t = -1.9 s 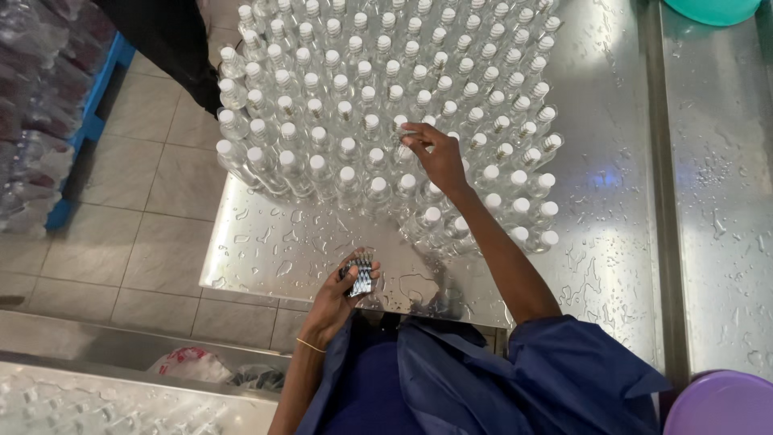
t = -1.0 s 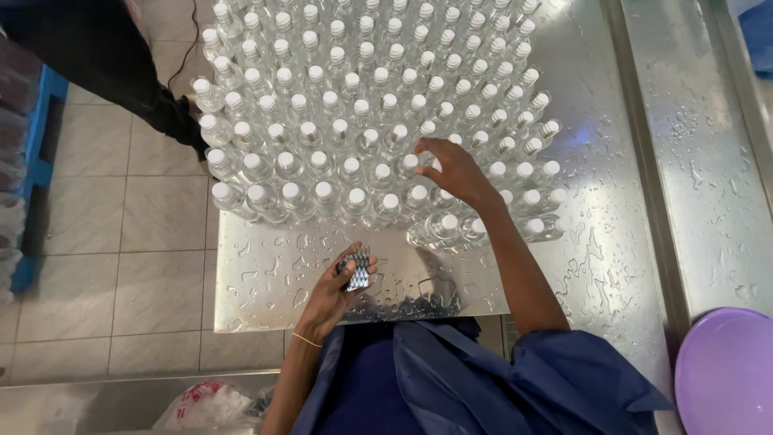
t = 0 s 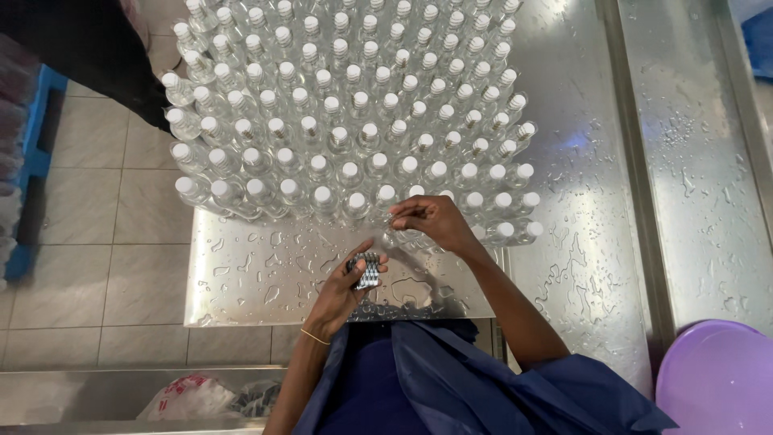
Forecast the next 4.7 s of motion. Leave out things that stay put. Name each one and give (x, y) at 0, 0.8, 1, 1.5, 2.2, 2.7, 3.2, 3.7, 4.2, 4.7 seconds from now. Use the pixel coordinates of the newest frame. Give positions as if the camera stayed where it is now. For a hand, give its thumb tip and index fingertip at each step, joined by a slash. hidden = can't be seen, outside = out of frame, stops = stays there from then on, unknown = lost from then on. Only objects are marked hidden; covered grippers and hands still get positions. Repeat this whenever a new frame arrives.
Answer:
stack of shiny patterned cap seals: (366, 269) (360, 276) (358, 277) (356, 276) (359, 275) (380, 277) (383, 277) (378, 279) stops
left hand: (363, 261)/(372, 242) (356, 268)/(362, 249) (354, 268)/(361, 249) (353, 267)/(360, 249) (355, 267)/(362, 248) (382, 266)/(387, 245) (382, 269)/(388, 249) (376, 269)/(381, 250) stops
right hand: (396, 226)/(391, 211) (409, 147)/(401, 137) (417, 153)/(408, 143) (417, 156)/(410, 149) (411, 177)/(410, 149) (386, 264)/(382, 247) (428, 187)/(428, 172) (448, 161)/(437, 153) (444, 159)/(433, 151) (440, 164)/(439, 160)

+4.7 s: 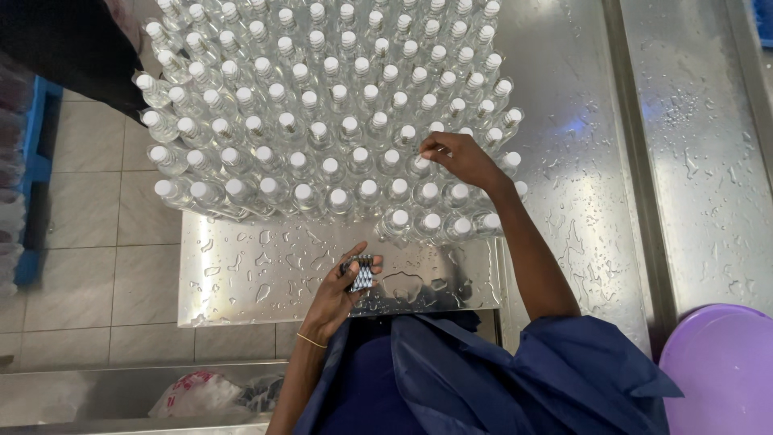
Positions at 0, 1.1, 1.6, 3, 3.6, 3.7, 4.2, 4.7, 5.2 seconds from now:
stack of shiny patterned cap seals: (360, 273) (363, 270) (368, 269) (372, 275) (373, 271) (377, 270) (381, 280) stops
left hand: (357, 264)/(365, 245) (360, 260)/(367, 243) (366, 258)/(372, 238) (369, 265)/(376, 245) (372, 263)/(378, 242) (376, 263)/(382, 242) (388, 272)/(395, 251) (383, 268)/(392, 248) (377, 271)/(384, 251)
right hand: (423, 155)/(422, 151) (424, 166)/(422, 151) (388, 246)/(381, 221) (458, 169)/(455, 161) (435, 197)/(434, 185) (399, 253)/(395, 232) (391, 270)/(388, 247) (445, 197)/(441, 192) (488, 154)/(481, 146)

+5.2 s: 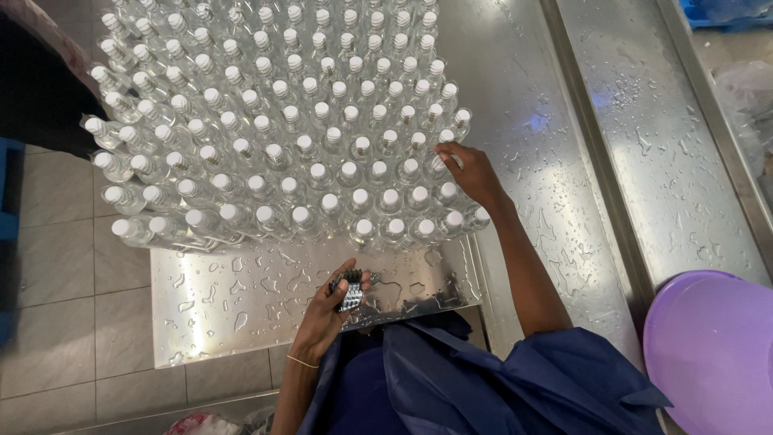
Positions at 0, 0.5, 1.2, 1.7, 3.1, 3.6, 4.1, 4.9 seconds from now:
stack of shiny patterned cap seals: (349, 290) (351, 291) (363, 289) (368, 288) (378, 298) (387, 302) (388, 308) (378, 302)
left hand: (346, 282)/(353, 262) (347, 283)/(354, 262) (366, 281)/(373, 261) (368, 282)/(375, 261) (378, 289)/(380, 268) (387, 293)/(388, 272) (393, 302)/(397, 278) (379, 294)/(384, 272)
right hand: (441, 155)/(433, 148) (439, 170)/(442, 156) (369, 281)/(365, 263) (418, 216)/(415, 208) (464, 165)/(468, 143) (467, 192)/(469, 178) (398, 296)/(395, 277) (486, 175)/(482, 164)

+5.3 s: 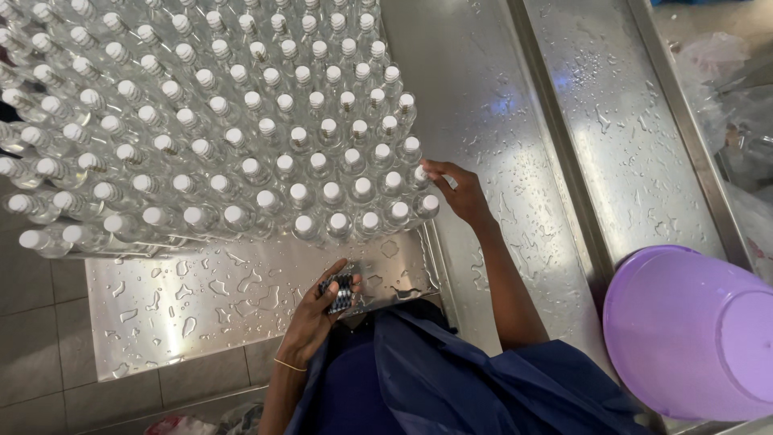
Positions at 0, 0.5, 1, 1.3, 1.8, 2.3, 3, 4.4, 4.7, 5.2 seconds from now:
right hand: (431, 176)/(424, 163) (430, 153)/(423, 145) (429, 164)/(421, 157) (424, 182)/(425, 166) (421, 183)/(419, 160) (356, 284)/(350, 260) (376, 216)/(370, 204) (394, 190)/(394, 170) (374, 220)/(376, 170) (365, 190)/(373, 143)

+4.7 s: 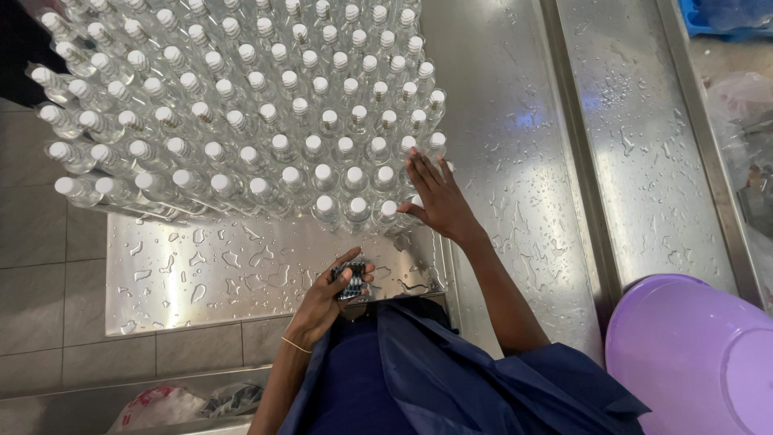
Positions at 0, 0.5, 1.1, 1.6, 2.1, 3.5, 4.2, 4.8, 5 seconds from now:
stack of shiny patterned cap seals: (350, 282) (349, 284) (356, 284) (369, 284) (368, 279) (361, 279) (347, 283) (351, 284) (356, 285)
left hand: (351, 271)/(358, 251) (349, 273)/(357, 253) (360, 275)/(369, 258) (374, 275)/(383, 258) (374, 266)/(384, 251) (364, 269)/(372, 252) (346, 273)/(355, 256) (349, 272)/(357, 255) (360, 275)/(369, 260)
right hand: (395, 209)/(404, 160) (391, 179)/(403, 135) (361, 280)/(358, 254) (381, 271)/(379, 254) (410, 238)/(406, 228) (446, 210)/(452, 186) (441, 228)/(456, 213) (387, 267)/(385, 254) (358, 288)/(361, 259)

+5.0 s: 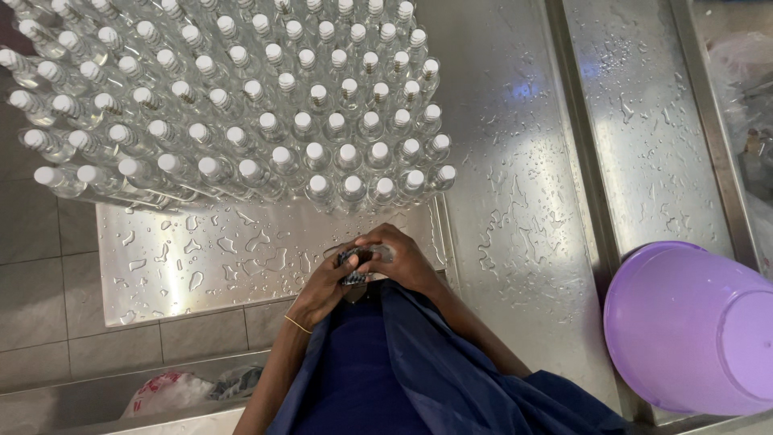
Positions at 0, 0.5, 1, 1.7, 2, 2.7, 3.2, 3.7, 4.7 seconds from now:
right hand: (357, 268)/(358, 239) (369, 263)/(369, 234) (405, 169)/(405, 159) (420, 180)/(411, 172) (416, 191)/(410, 166) (417, 191)/(413, 168) (407, 202)/(405, 167) (389, 186)/(394, 136) (355, 255)/(349, 229)

